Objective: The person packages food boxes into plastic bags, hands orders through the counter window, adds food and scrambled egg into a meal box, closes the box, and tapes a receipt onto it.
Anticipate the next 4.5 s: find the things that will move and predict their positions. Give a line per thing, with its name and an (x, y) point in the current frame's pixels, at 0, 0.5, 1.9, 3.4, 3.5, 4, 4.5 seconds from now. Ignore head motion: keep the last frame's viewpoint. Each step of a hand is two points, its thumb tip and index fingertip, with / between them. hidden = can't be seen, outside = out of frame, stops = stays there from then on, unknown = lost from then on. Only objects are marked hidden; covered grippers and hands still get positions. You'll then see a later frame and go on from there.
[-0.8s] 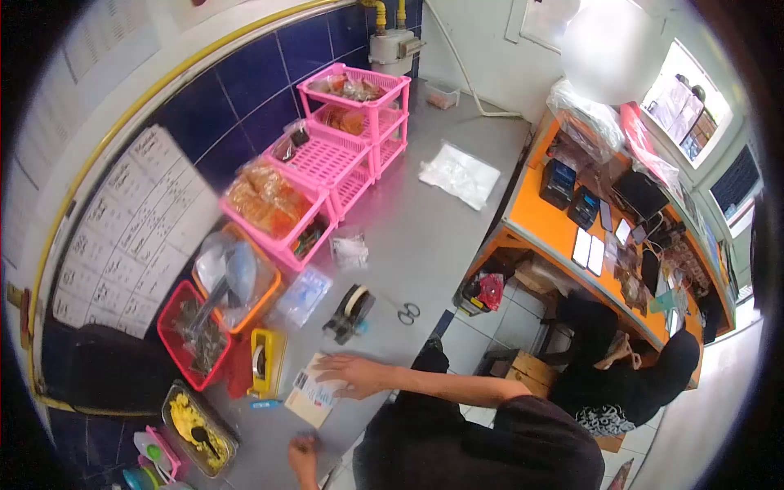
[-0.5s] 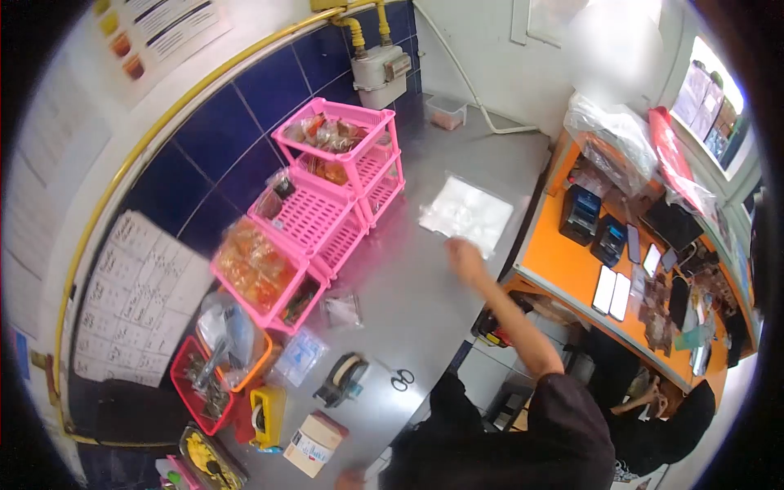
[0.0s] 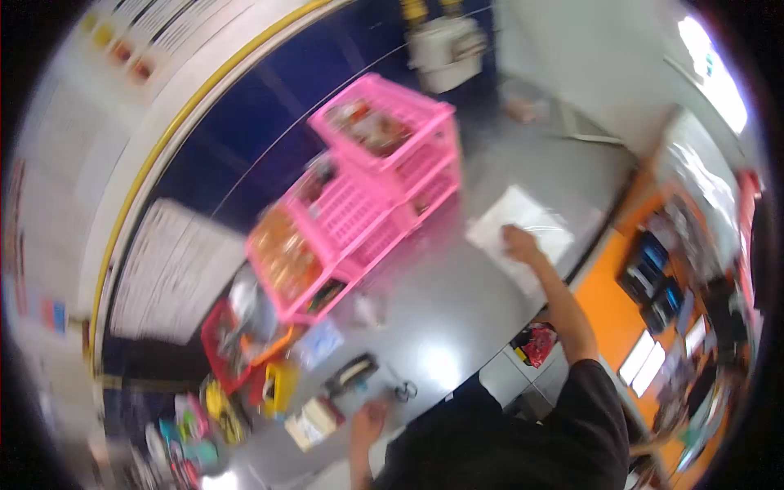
clear plastic bag: hidden (529, 186) (328, 460) (352, 467) (365, 469) (368, 467) (377, 474)
left hand: (388, 406)/(382, 403) (418, 384)/(413, 378) (330, 464)/(340, 465) (350, 469)/(348, 476) (335, 478)/(331, 486) (330, 478)/(325, 483) (346, 477)/(345, 479)
right hand: (504, 249)/(505, 237) (543, 155)/(548, 148) (352, 478)/(344, 460) (362, 467)/(366, 470) (406, 448)/(409, 453) (419, 450)/(420, 442) (414, 450)/(408, 445)

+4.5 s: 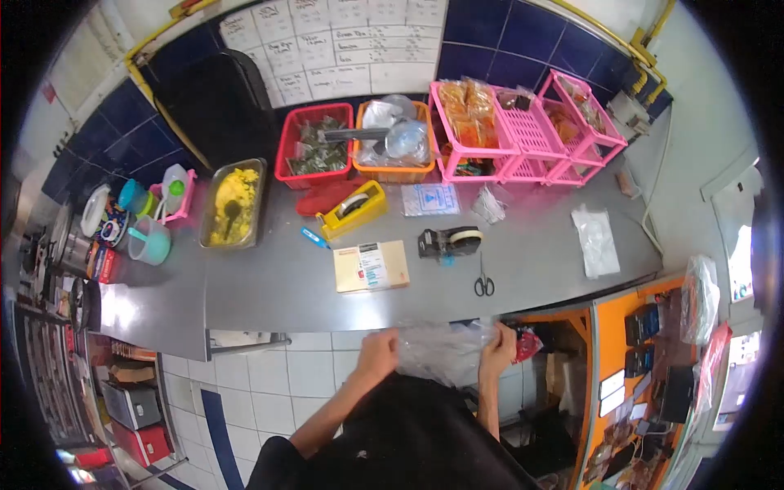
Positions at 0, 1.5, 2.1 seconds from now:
cream and red food box with receipt: (371, 266) (372, 266) (440, 352)
clear plastic bag: (441, 352) (477, 359) (509, 321)
left hand: (393, 344)/(392, 345) (386, 300)/(386, 278) (422, 369)/(442, 322)
right hand: (498, 336)/(499, 326) (499, 380)/(499, 374) (506, 334)/(507, 324)

